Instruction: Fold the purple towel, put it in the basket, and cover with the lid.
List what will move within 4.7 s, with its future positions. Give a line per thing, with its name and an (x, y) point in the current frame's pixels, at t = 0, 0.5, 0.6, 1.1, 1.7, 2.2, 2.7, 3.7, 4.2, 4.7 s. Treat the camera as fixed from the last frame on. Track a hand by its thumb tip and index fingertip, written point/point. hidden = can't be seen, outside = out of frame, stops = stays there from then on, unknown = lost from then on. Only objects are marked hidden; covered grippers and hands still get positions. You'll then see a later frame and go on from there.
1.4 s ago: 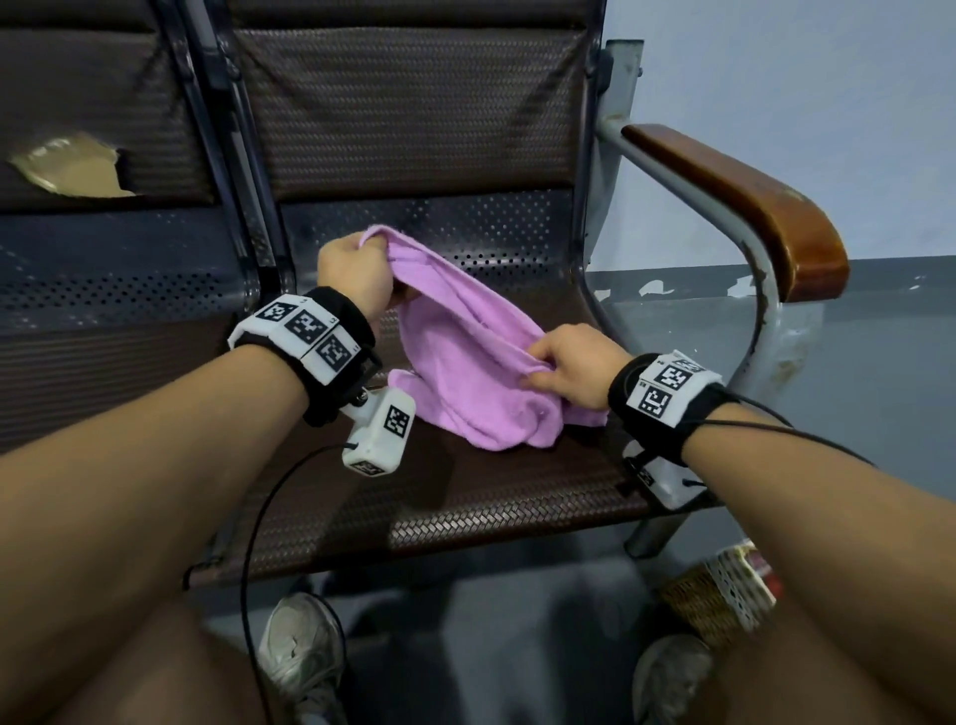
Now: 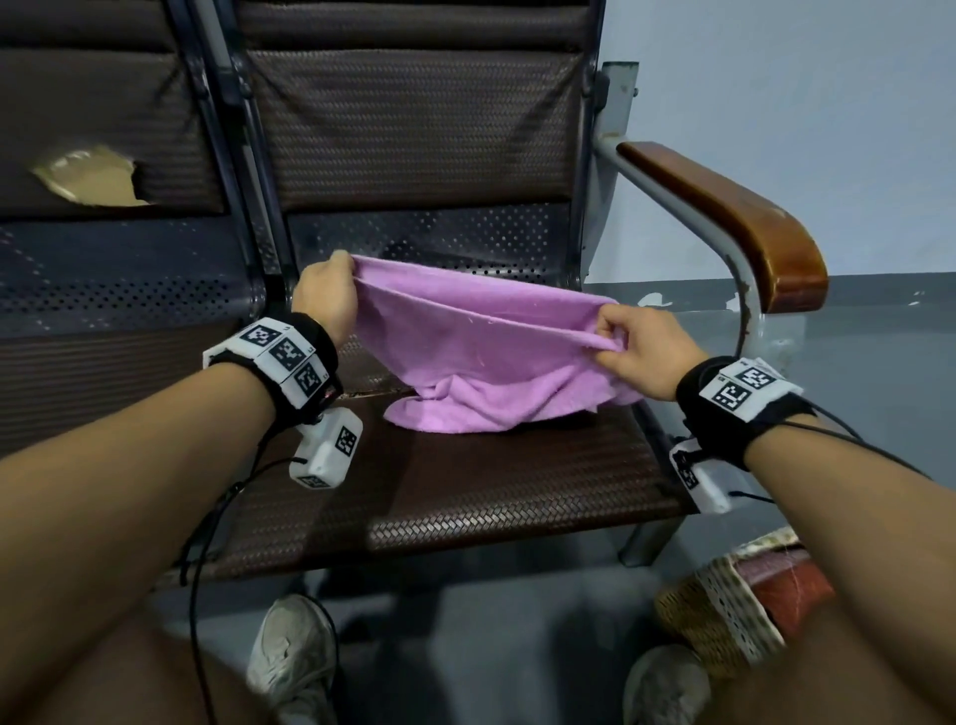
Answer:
purple towel: (481, 344) (470, 352) (470, 351) (515, 291) (524, 264) (528, 306) (524, 202) (496, 390) (493, 387) (506, 415)
left hand: (339, 262)/(358, 289) (334, 260)/(350, 284) (354, 278)/(347, 291) (368, 182)/(364, 195) (540, 106)/(541, 144) (504, 192)/(521, 202) (476, 92)/(446, 68) (442, 352)/(437, 340) (439, 437)/(451, 398) (450, 386)/(437, 394)
right hand: (595, 350)/(608, 355) (600, 349)/(611, 345) (612, 339)/(594, 324) (640, 179)/(642, 229) (550, 94)/(531, 139) (565, 169)/(514, 157) (637, 69)/(626, 118) (554, 349)/(549, 325) (551, 414)/(545, 405) (567, 396)/(573, 413)

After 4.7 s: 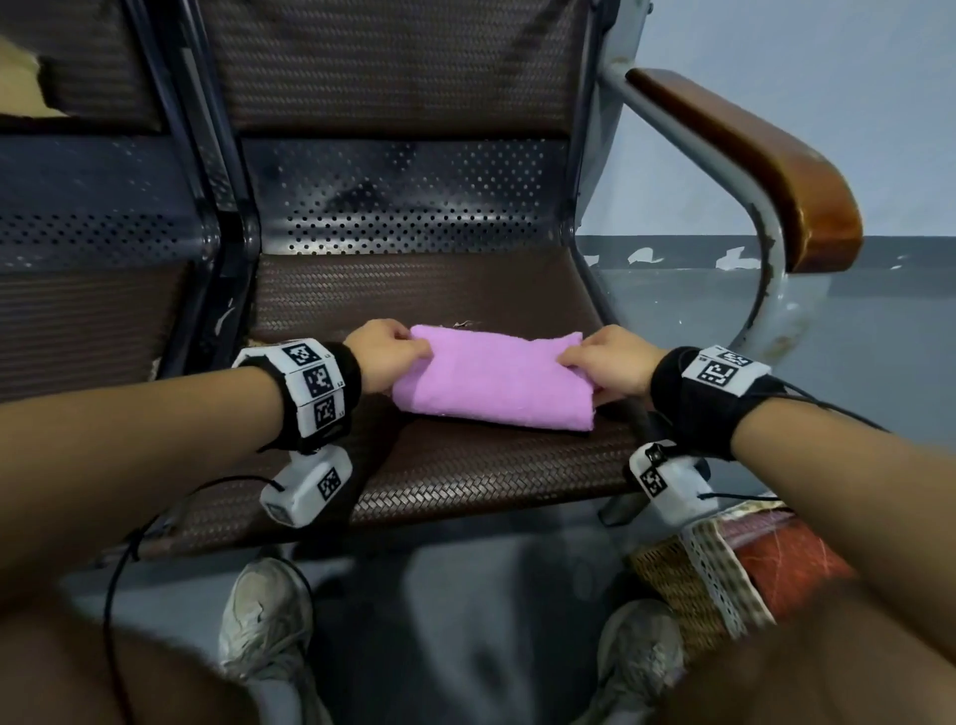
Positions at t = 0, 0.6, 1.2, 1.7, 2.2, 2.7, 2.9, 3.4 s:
purple towel: (496, 378) (640, 377) outside (875, 667) (926, 660) (926, 660) (926, 660) hidden
woven wicker basket lid: hidden hidden hidden outside outside outside outside (932, 674)
left hand: (433, 345)/(419, 354) (637, 334)/(634, 295) (936, 591)/(919, 580) (864, 637)/(840, 634) (847, 472)/(821, 470) (923, 442)/(907, 462) outside/(953, 454) (788, 570)/(769, 520)
right hand: (561, 359)/(568, 377) (632, 357)/(625, 300) outside (883, 648)/(876, 655) outside outside outside outside

